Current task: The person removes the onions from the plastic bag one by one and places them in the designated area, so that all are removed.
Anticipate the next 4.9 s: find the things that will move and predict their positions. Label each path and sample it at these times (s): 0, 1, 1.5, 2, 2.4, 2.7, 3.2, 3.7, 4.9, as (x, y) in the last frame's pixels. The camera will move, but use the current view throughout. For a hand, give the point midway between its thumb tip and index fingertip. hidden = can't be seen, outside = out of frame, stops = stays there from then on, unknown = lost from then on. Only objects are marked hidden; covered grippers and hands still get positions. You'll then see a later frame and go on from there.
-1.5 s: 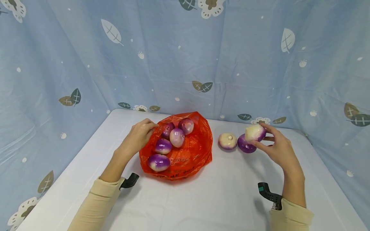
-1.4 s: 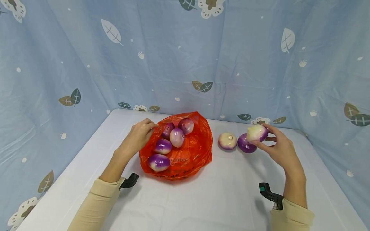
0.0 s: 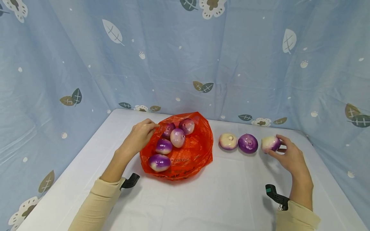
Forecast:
right hand: (272, 144) (271, 146) (271, 146) (269, 142) (265, 140) (263, 139) (247, 138) (235, 139) (201, 150)

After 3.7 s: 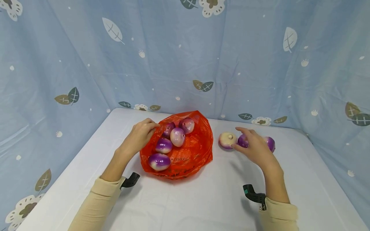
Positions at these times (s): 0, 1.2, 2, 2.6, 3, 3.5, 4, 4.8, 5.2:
right hand: (235, 138) (201, 150) (185, 158) (174, 165) (167, 164) (158, 166) (157, 165) (157, 166) (161, 165)

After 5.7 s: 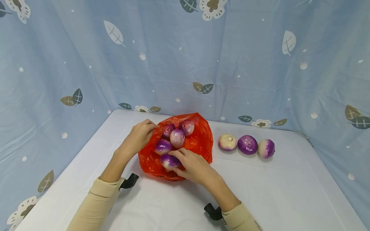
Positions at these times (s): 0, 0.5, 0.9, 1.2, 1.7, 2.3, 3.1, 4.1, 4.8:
purple and white onion: (171, 162) (181, 159) (191, 157) (202, 154) (221, 150) (247, 146) (275, 144) (285, 147) (285, 152)
right hand: (170, 165) (180, 162) (191, 160) (202, 157) (222, 154) (251, 150) (279, 148) (289, 150) (289, 155)

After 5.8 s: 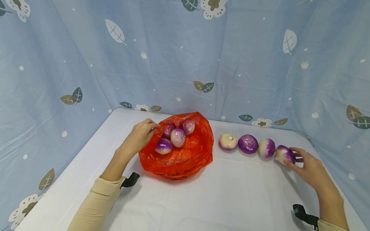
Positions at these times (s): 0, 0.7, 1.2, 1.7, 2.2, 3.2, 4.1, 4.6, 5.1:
right hand: (289, 157) (288, 157) (287, 157) (288, 158) (288, 158) (284, 156) (265, 155) (251, 156) (240, 156)

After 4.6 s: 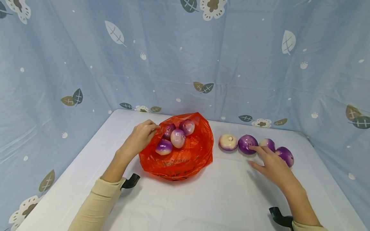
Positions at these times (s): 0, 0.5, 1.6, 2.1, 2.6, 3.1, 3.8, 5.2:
right hand: (251, 156) (240, 156) (211, 143) (194, 144) (182, 143) (176, 140) (173, 140) (176, 144)

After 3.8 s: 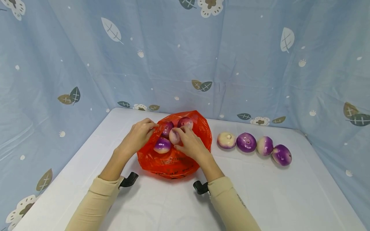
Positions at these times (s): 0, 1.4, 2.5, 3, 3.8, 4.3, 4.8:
pale purple and white onion: (176, 136) (179, 140) (185, 142) (192, 142) (210, 138) (220, 139) (227, 142)
right hand: (172, 139) (174, 142) (182, 145) (189, 144) (209, 141) (218, 142) (228, 144)

